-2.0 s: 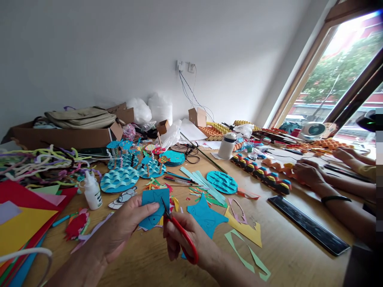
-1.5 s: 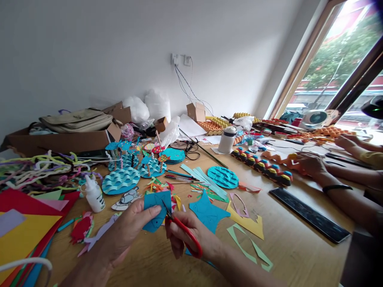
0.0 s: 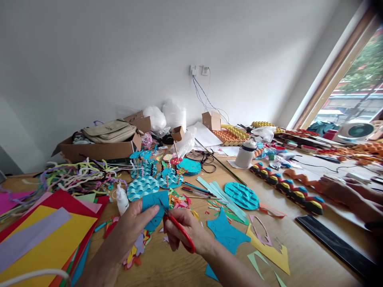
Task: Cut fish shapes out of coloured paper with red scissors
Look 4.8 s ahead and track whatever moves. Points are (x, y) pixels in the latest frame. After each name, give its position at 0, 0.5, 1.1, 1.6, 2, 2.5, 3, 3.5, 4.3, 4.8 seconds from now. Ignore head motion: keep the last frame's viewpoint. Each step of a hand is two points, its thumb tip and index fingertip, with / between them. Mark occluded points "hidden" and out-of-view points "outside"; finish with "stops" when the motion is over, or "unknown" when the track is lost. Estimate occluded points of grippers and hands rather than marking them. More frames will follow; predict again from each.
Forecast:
red-handled scissors: (177, 226) (177, 226) (177, 225) (176, 227) (177, 228) (178, 228) (177, 229) (177, 231) (180, 235) (181, 235)
blue paper piece with fish drawing: (156, 209) (157, 208) (157, 208) (156, 210) (159, 210) (160, 210) (158, 212) (161, 209) (167, 211) (167, 212)
left hand: (165, 205)/(167, 210) (164, 204)/(168, 204) (163, 201)/(162, 205) (162, 202)/(161, 207) (166, 203)/(163, 208) (165, 202)/(166, 206) (163, 201)/(162, 205) (163, 198)/(159, 205) (167, 202)/(163, 209) (167, 202)/(164, 208)

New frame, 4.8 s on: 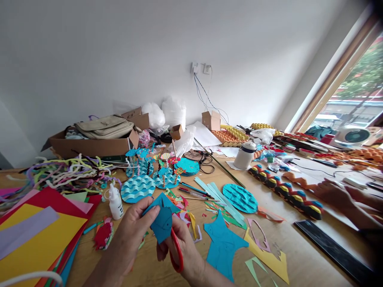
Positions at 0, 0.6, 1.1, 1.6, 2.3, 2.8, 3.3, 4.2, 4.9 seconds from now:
red-handled scissors: (176, 242) (177, 243) (176, 243) (174, 241) (176, 235) (176, 236) (172, 233) (175, 227) (194, 246)
blue paper piece with fish drawing: (162, 216) (163, 215) (163, 216) (161, 216) (158, 222) (155, 224) (148, 226) (148, 213) (171, 225)
left hand: (162, 206)/(159, 212) (163, 205)/(161, 209) (162, 205)/(161, 209) (159, 205)/(159, 210) (161, 205)/(158, 213) (160, 207)/(160, 214) (158, 208)/(155, 216) (156, 204)/(155, 199) (180, 223)/(184, 226)
right hand: (158, 225)/(158, 236) (160, 223)/(157, 239) (157, 224)/(160, 241) (156, 226)/(158, 240) (155, 229)/(161, 240) (156, 227)/(161, 245) (160, 227)/(163, 244) (159, 219)/(166, 235) (182, 232)/(182, 250)

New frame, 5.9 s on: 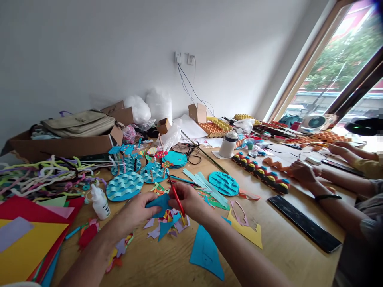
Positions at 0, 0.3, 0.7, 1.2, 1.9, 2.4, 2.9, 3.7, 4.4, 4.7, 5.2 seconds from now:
red-handled scissors: (177, 198) (179, 183) (173, 185) (166, 219) stops
blue paper piece with fish drawing: (160, 205) (159, 187) (148, 184) (137, 181) (137, 183) (138, 183) (138, 184) (138, 184) (139, 185) stops
left hand: (164, 209)/(164, 208) (153, 184)/(153, 186) (157, 187)/(157, 187) (149, 184)/(148, 184) (150, 186)/(149, 186) (150, 187)/(151, 189) (149, 187)/(149, 187) (150, 188)/(149, 188) (149, 188)/(150, 189) (150, 189)/(150, 191) (151, 191)/(145, 196)
right hand: (168, 205)/(171, 197) (167, 188)/(172, 185) (160, 187)/(166, 189) (153, 217)/(161, 227) (153, 216)/(160, 226) (154, 218)/(163, 227) stops

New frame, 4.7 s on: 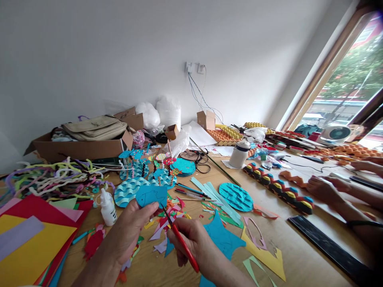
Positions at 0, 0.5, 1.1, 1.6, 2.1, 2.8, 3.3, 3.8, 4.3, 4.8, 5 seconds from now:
red-handled scissors: (177, 233) (176, 232) (179, 232) (180, 229) (181, 228) (186, 231) (187, 231) stops
blue paper piece with fish drawing: (151, 195) (152, 196) (153, 202) (157, 208) (156, 208) (163, 215) (164, 215) (166, 216) stops
left hand: (161, 200)/(161, 202) (161, 202)/(156, 207) (158, 197)/(154, 196) (165, 202)/(165, 202) (166, 199)/(165, 197) (170, 203)/(170, 205) (171, 202)/(169, 208) (174, 204)/(172, 205) stops
right hand: (165, 232)/(175, 245) (164, 230)/(175, 243) (167, 231)/(178, 241) (171, 225)/(174, 242) (173, 223)/(174, 240) (175, 223)/(173, 240) (176, 223)/(174, 243) stops

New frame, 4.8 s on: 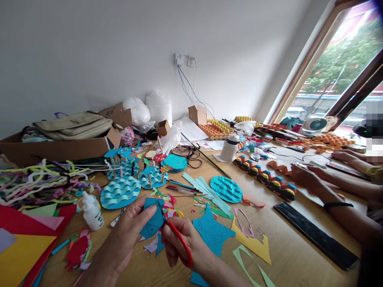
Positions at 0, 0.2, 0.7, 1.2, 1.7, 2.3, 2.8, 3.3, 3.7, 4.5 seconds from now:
red-handled scissors: (176, 232) (175, 232) (173, 233) (172, 234) (170, 235) (184, 210) (173, 211) (198, 205) (198, 206) (193, 216)
blue paper piece with fish drawing: (153, 218) (152, 218) (149, 220) (149, 221) (148, 223) (146, 217) (157, 225) (180, 207) (180, 209) (171, 216)
left hand: (162, 204)/(162, 206) (162, 204)/(161, 207) (160, 206)/(158, 210) (160, 207)/(158, 211) (159, 210)/(157, 213) (156, 210)/(153, 215) (161, 223)/(158, 226) (159, 245)/(167, 234) (164, 234)/(169, 222) (175, 218)/(174, 217)
right hand: (165, 225)/(164, 244) (165, 225)/(164, 243) (162, 226)/(164, 244) (156, 227)/(163, 243) (156, 226)/(162, 242) (170, 211)/(175, 212) (161, 226)/(170, 214) (187, 205)/(192, 204) (187, 206)/(193, 206) (180, 221)/(185, 215)

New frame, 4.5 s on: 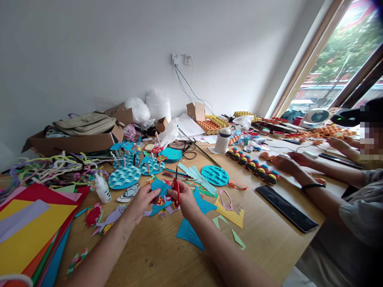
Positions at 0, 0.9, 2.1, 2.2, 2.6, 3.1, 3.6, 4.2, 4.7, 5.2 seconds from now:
red-handled scissors: (177, 188) (165, 173) (155, 191) (155, 190) (155, 189) (156, 191) (160, 194) (161, 195) (163, 197) (165, 198)
blue paper piece with fish drawing: (160, 188) (144, 165) (137, 163) (137, 163) (138, 163) (139, 164) (140, 167) (141, 168) (141, 169) (143, 172)
left hand: (163, 189)/(164, 190) (149, 173)/(146, 179) (143, 169)/(145, 171) (143, 169)/(145, 171) (143, 169)/(145, 175) (145, 170)/(147, 173) (146, 173)/(148, 176) (145, 174)/(146, 177) (146, 175)/(146, 179) (146, 178)/(147, 182)
right hand: (167, 190)/(172, 189) (151, 172)/(159, 171) (141, 183)/(149, 200) (142, 181)/(148, 199) (142, 181)/(148, 198) (144, 183)/(151, 200) (148, 191)/(156, 204) (148, 193)/(157, 204) (148, 196)/(159, 206) (151, 197)/(159, 208)

